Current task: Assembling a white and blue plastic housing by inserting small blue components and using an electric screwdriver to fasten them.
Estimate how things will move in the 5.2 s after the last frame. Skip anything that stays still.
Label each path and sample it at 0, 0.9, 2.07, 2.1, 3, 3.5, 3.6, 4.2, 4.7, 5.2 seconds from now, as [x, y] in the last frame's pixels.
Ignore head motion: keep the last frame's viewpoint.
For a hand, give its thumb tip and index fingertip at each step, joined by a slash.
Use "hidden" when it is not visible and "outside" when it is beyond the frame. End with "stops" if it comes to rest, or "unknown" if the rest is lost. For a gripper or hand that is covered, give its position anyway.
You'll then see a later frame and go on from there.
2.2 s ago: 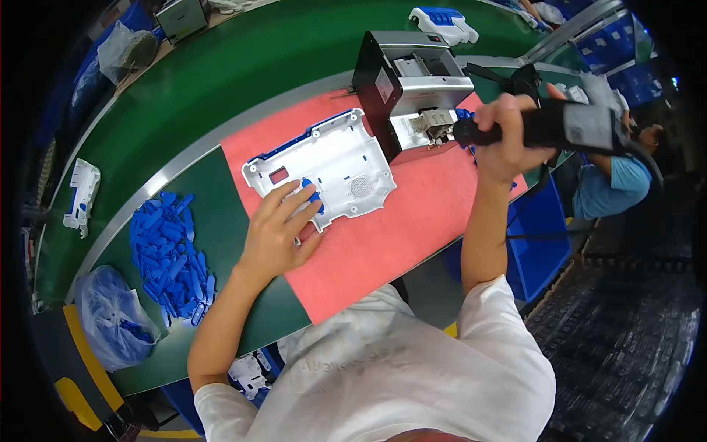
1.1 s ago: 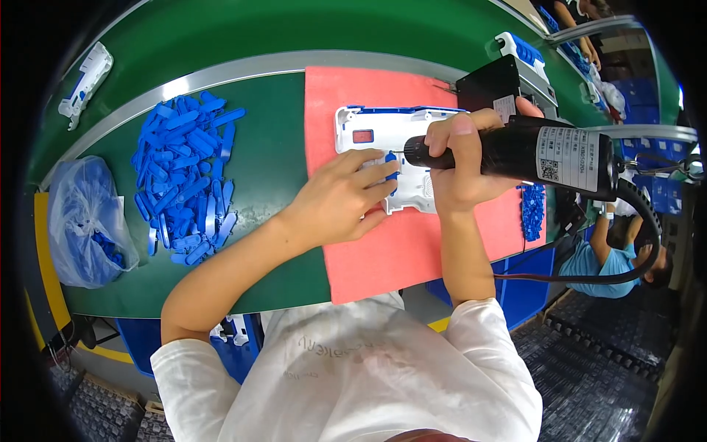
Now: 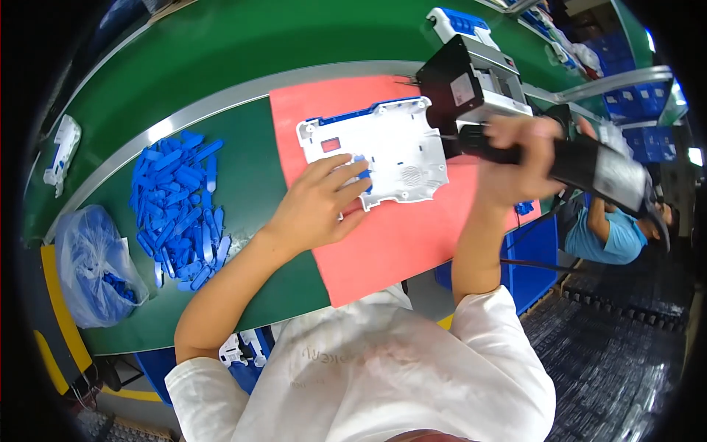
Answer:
black electric screwdriver: [558, 161] [545, 171] [473, 132] [473, 132] [476, 142] [467, 144] [465, 148] [469, 137] [463, 133] [455, 124]
left hand: [357, 213]/[364, 184] [355, 212]/[369, 172] stops
right hand: [551, 128]/[549, 116] [507, 145]/[552, 109] [402, 122]/[446, 78] [403, 122]/[447, 78] [404, 129]/[451, 87] [397, 131]/[440, 96] [387, 136]/[426, 105] [392, 135]/[437, 88] [385, 143]/[403, 114] [385, 138]/[417, 84]

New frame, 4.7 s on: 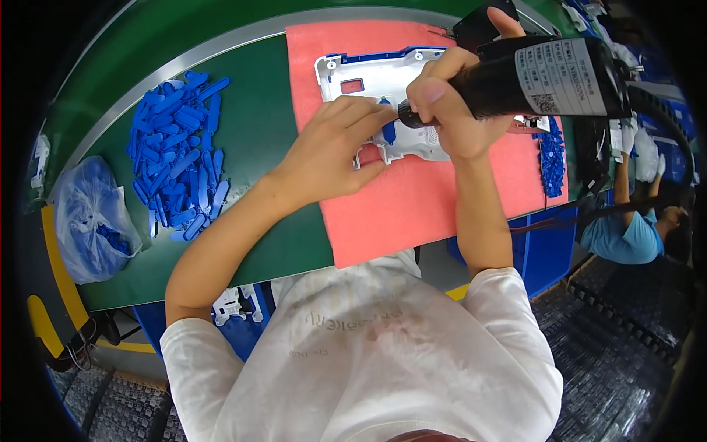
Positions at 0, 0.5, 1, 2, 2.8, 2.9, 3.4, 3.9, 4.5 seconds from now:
black electric screwdriver: [511, 86] [503, 74] [641, 186] [522, 82] [490, 96] [487, 94] [635, 173] [616, 162] [520, 124]
left hand: [380, 159]/[392, 115] [376, 159]/[390, 115] [377, 162]/[397, 119] [380, 163]/[392, 111] [378, 164]/[382, 113] [379, 165]/[385, 114] [369, 162]/[383, 122] [372, 163]/[388, 117] [383, 167]/[395, 137]
right hand: [415, 84]/[442, 52] [416, 78]/[461, 22] [648, 162]/[634, 161] [435, 56]/[489, 18] [400, 82]/[445, 47] [403, 81]/[446, 46] [626, 134]/[648, 137] [597, 126]/[630, 120] [443, 96]/[499, 58]

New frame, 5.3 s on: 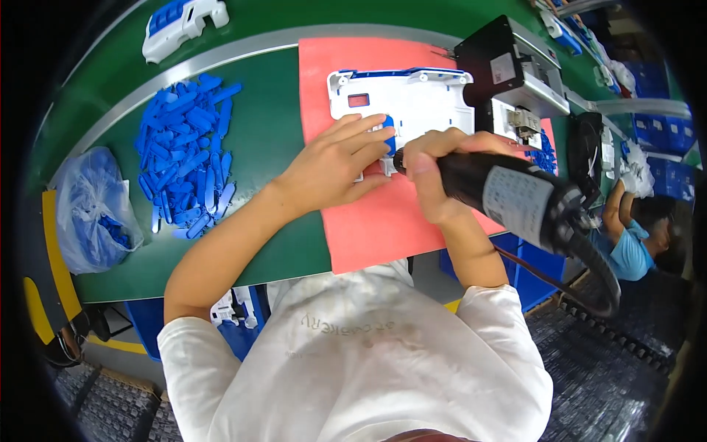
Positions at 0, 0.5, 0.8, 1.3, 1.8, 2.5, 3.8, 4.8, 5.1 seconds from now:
black electric screwdriver: [488, 186] [605, 240] [575, 197] [563, 106] stops
white and blue plastic housing: [400, 119] [413, 63] outside outside stops
white and blue plastic housing: [182, 27] [182, 27] [182, 27] [142, 45] hidden [399, 136] stops
flat blue plastic strip: hidden hidden hidden hidden hidden hidden hidden [353, 135] [372, 151]
small blue plastic button: hidden hidden hidden hidden hidden [369, 158] [371, 173] [371, 173] hidden
left hand: [381, 180]/[384, 150] [370, 34]/[364, 61] [346, 14]/[329, 5] [178, 21]/[173, 2] unknown
right hand: [415, 157]/[445, 142] [595, 237]/[619, 188] [489, 185]/[520, 164] [528, 170]/[541, 159] [524, 155]/[524, 152] [369, 156]/[364, 149] [373, 146]/[370, 133] [356, 145]/[353, 124] [372, 142]/[367, 130]

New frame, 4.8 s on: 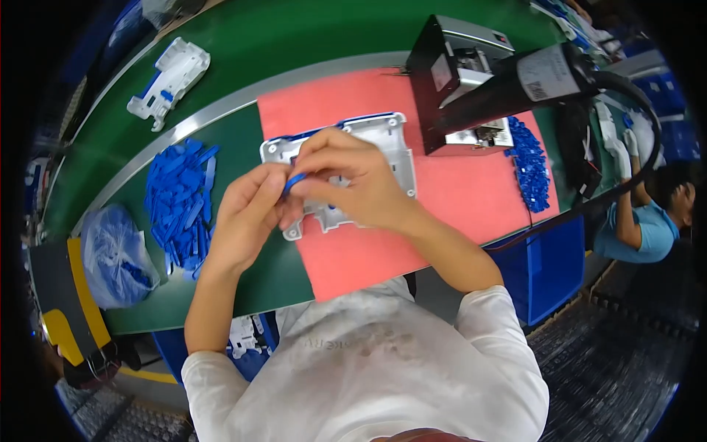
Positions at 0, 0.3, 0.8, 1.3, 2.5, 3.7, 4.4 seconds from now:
black electric screwdriver: [510, 91] [510, 91] [510, 91] [553, 146] [451, 114] [395, 98] [593, 151]
flat blue plastic strip: [294, 182] [333, 187] [334, 189] [346, 177] stops
left hand: [277, 171]/[301, 175] [312, 224]/[306, 190] [324, 234]/[331, 202] [334, 229]/[345, 197] [345, 208]/[355, 181] [349, 210]/[355, 185] [343, 207]/[351, 180]
right hand: [303, 189]/[294, 172] [334, 178]/[329, 167] [339, 176]/[330, 158] [498, 123]/[544, 104] [374, 98]/[438, 42] [325, 108]/[350, 72] [567, 107]/[605, 104]

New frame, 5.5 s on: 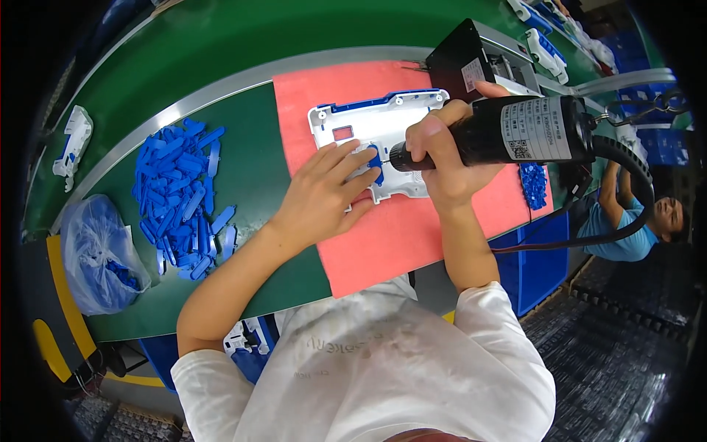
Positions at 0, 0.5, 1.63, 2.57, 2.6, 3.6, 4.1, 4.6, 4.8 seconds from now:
black electric screwdriver: [494, 135] [483, 151] [588, 152] [469, 124] [466, 124] [461, 125] [616, 189] [584, 145] [572, 176]
left hand: [366, 202]/[373, 175] [365, 203]/[372, 176] [358, 199]/[369, 164] [368, 201]/[369, 156] [368, 201]/[369, 155] [364, 202]/[362, 151] [363, 200]/[371, 164] [365, 203]/[371, 169] [371, 207]/[382, 166]
right hand: [422, 118]/[470, 78] [408, 133]/[449, 99] [562, 124]/[593, 114] [391, 121]/[436, 81] [388, 122]/[432, 83] [367, 137]/[403, 96] [608, 148]/[633, 148] [554, 119]/[583, 107] [543, 151]/[584, 120]

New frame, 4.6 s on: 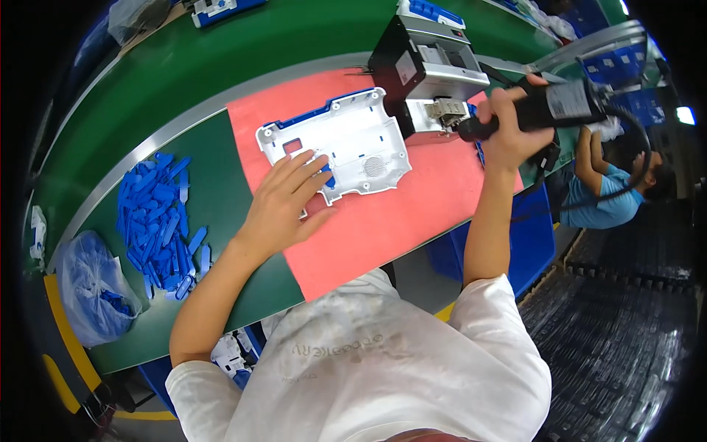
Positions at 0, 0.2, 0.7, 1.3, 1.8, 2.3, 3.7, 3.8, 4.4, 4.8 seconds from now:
black electric screwdriver: [532, 110] [509, 142] [390, 136] [366, 166] [431, 165] [509, 150] [486, 84] stops
white and blue plastic housing: [335, 147] [335, 147] [335, 147] [335, 147] [335, 147] [254, 57] [145, 85] stops
white and blue plastic housing: [431, 13] [431, 13] [431, 13] [431, 13] [431, 13] [431, 13] [314, 15] [303, 11] [304, 145] [309, 146]
left hand: [324, 207]/[325, 174] [331, 210]/[333, 170] [332, 207]/[335, 180] [333, 209]/[335, 175] [330, 205]/[324, 183] [188, 60]/[209, 64] [334, 31]/[328, 7] [306, 22]/outside [274, 171]/[271, 145] [217, 212]/[200, 201]
right hand: [494, 91]/[523, 73] [475, 121]/[517, 82] [339, 144]/[366, 99] [343, 162]/[358, 127] [402, 143]/[448, 89] [477, 163]/[482, 111] [476, 119]/[475, 114] [492, 120]/[492, 117] [484, 134]/[483, 124] [491, 135]/[488, 125]

